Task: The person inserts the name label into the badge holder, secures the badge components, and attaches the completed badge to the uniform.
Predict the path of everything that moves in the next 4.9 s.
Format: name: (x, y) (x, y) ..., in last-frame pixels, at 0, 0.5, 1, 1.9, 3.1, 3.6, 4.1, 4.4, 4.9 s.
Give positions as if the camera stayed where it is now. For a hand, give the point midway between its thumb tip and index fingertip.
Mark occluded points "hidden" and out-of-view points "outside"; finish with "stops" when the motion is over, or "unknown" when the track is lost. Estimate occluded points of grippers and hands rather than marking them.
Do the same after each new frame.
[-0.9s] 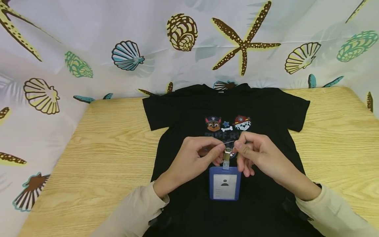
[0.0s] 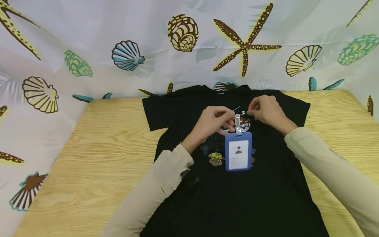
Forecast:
blue badge holder with clip and safety pin: (239, 151) (238, 142) (240, 140) (247, 142) (249, 142) stops
left hand: (221, 116) (220, 110) (223, 111) (224, 114) (229, 114) stops

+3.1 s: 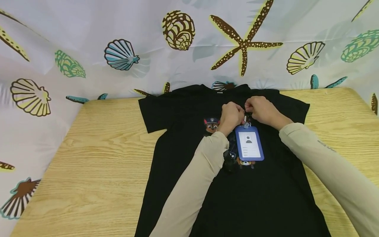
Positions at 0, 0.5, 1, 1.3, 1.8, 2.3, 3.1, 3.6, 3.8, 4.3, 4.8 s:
right hand: (233, 112) (238, 112) (235, 111) (235, 111) (238, 114) (241, 115) (238, 115) (237, 115) (237, 116) (237, 115) (243, 112)

